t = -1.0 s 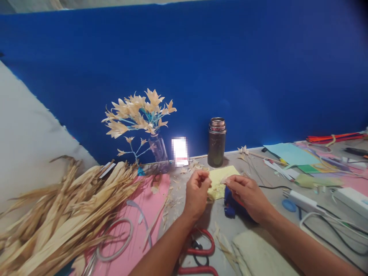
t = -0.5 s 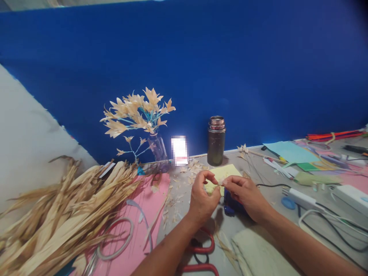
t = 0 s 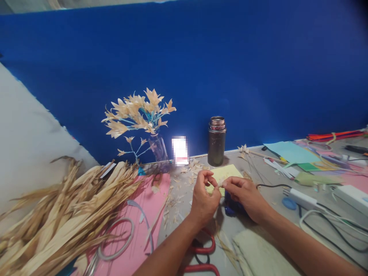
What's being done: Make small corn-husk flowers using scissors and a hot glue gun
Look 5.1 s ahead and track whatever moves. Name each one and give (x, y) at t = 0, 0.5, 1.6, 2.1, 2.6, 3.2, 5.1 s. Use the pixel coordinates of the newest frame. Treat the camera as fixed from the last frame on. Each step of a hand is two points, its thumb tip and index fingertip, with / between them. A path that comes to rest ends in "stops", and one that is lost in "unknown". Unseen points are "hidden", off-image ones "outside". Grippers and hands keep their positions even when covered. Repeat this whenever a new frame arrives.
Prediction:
small folded corn-husk petal: (220, 186) (220, 186) (225, 182) (228, 181) (224, 182) (222, 182) (198, 165)
left hand: (215, 190)/(213, 176) (217, 188)/(213, 174) (223, 185)/(217, 176) (203, 172)/(202, 181) (220, 184)/(221, 185) (205, 185)/(200, 186) (171, 205)/(173, 212)
right hand: (222, 183)/(224, 191) (222, 182)/(224, 191) (226, 177)/(230, 187) (229, 177)/(233, 183) (227, 179)/(232, 187) (223, 179)/(222, 187) (201, 168)/(199, 169)

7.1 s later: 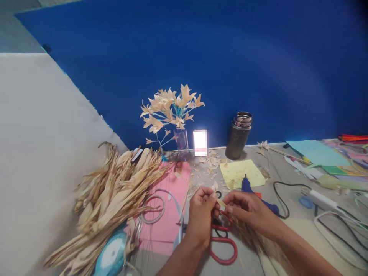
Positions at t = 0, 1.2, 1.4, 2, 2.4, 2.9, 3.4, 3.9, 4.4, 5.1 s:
blue hot glue gun: (253, 195) (257, 192) (277, 180) (254, 184) stops
pointed corn-husk petal: (219, 201) hidden hidden (229, 167) stops
left hand: (218, 193)/(213, 196) (220, 165)/(219, 165) (221, 163)/(219, 164) (230, 163)/(224, 164) stops
right hand: (225, 208)/(223, 209) (263, 202)/(257, 194) (276, 188)/(270, 185) (257, 192)/(248, 191) (257, 191)/(248, 192) (257, 191)/(251, 196) (256, 193)/(252, 198) (258, 193)/(251, 192) stops

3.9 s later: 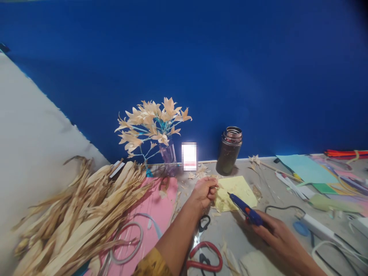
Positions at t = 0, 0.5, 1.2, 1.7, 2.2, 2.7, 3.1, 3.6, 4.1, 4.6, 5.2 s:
pointed corn-husk petal: (221, 186) (222, 188) (222, 188) (222, 189) (222, 190) (222, 190) (222, 172) (232, 197) (229, 202) (243, 237) (241, 239)
left hand: (220, 183)/(214, 181) (222, 184)/(216, 183) (222, 184)/(216, 183) (222, 185)/(216, 183) (223, 185)/(216, 184) (222, 185)/(216, 183) (225, 177)/(220, 181) (233, 196)/(226, 199) (230, 204)/(225, 206) (236, 232)/(235, 235) (241, 238)/(232, 231)
right hand: (251, 222)/(244, 219) (251, 223)/(243, 219) (250, 223)/(243, 221) (251, 224)/(245, 222) (249, 222)/(245, 224) (249, 224)/(243, 222) (254, 227)/(248, 216) (237, 200)/(240, 210) (236, 210)/(240, 218) (247, 213)/(244, 218) (249, 226)/(247, 229)

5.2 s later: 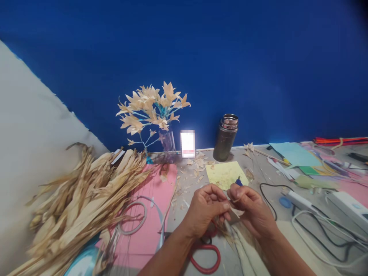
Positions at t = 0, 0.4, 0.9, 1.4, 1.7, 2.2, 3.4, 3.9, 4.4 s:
pointed corn-husk petal: (233, 206) (234, 209) (234, 207) (230, 202) (229, 199) (228, 194) (228, 199) (225, 193) (224, 194)
left hand: (233, 205)/(225, 201) (231, 202)/(228, 198) (230, 201)/(225, 198) (227, 198)/(221, 197) (225, 196)/(220, 195) (222, 194)/(225, 198) (225, 198)/(225, 200) (220, 192)/(219, 199) (224, 194)/(221, 202)
right hand: (240, 196)/(238, 199) (237, 197)/(236, 201) (234, 198)/(234, 201) (238, 192)/(235, 193) (235, 191)/(234, 192) (232, 191)/(232, 193) (232, 195)/(231, 197) (229, 199)/(229, 190) (231, 198)/(226, 197)

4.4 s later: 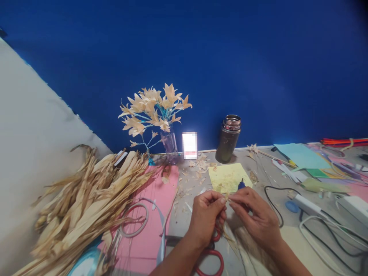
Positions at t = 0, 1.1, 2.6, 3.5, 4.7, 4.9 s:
pointed corn-husk petal: (227, 198) (228, 201) (229, 200) (230, 205) (232, 207) (233, 207)
left hand: (227, 198)/(224, 205) (228, 201)/(229, 207) (226, 199)/(222, 200) (229, 200)/(227, 209) (228, 201)/(227, 198) (230, 201)/(227, 201)
right hand: (234, 202)/(229, 200) (233, 201)/(230, 204) (231, 197)/(236, 212) (242, 192)/(242, 199) (234, 201)/(232, 206) (234, 201)/(233, 207)

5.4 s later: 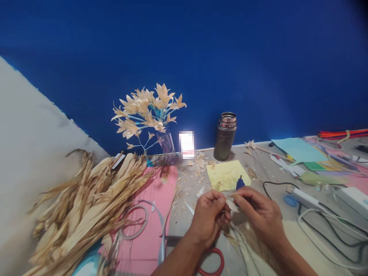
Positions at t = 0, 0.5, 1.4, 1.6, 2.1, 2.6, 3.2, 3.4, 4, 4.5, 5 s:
pointed corn-husk petal: (231, 205) (231, 207) (230, 206) (228, 203) (227, 200) (232, 203) (231, 203) (230, 202) (220, 199) (217, 199) (220, 205)
right hand: (237, 197)/(234, 202) (234, 200)/(232, 207) (236, 200)/(231, 206) (236, 198)/(229, 195) (227, 200)/(224, 200) (230, 199)/(229, 202) (228, 197)/(229, 203) (228, 197)/(229, 205) (227, 198)/(225, 200) (225, 200)/(226, 203) (228, 203)/(226, 205)

